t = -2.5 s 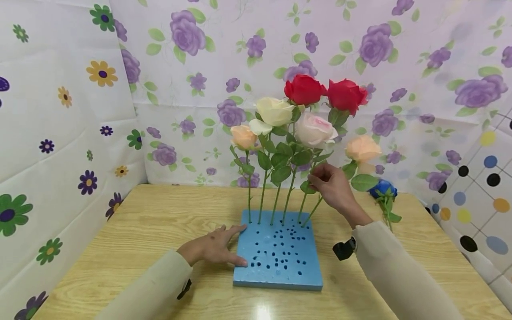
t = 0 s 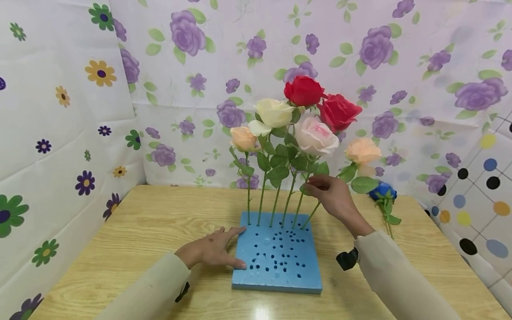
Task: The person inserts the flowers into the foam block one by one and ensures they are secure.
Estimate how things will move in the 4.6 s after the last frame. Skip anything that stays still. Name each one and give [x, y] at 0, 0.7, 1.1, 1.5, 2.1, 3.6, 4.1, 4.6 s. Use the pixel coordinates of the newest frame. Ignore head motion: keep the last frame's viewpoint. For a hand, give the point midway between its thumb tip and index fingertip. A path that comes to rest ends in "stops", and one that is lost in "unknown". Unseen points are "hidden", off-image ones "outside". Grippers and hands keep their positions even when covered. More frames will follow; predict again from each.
blue rose: [386, 210] [386, 210] [386, 210] [386, 210] [386, 210] [388, 215] [389, 214] [390, 193]
right hand: [303, 183] [324, 183] [344, 187] [366, 192] [380, 204] [379, 242] [374, 234] [369, 216]

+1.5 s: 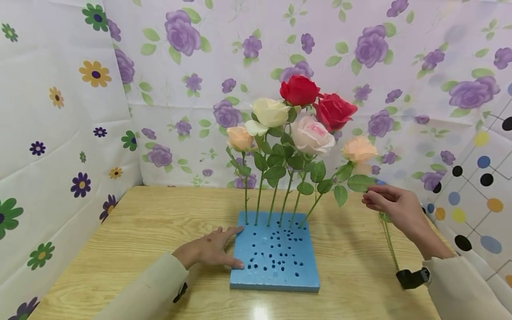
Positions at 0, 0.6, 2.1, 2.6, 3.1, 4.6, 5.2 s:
blue rose: [384, 218] [384, 218] [384, 212] [384, 212] [385, 192] [394, 154] [339, 164]
right hand: [362, 190] [377, 202] [375, 239] [371, 232] [365, 214] [342, 190] [303, 200]

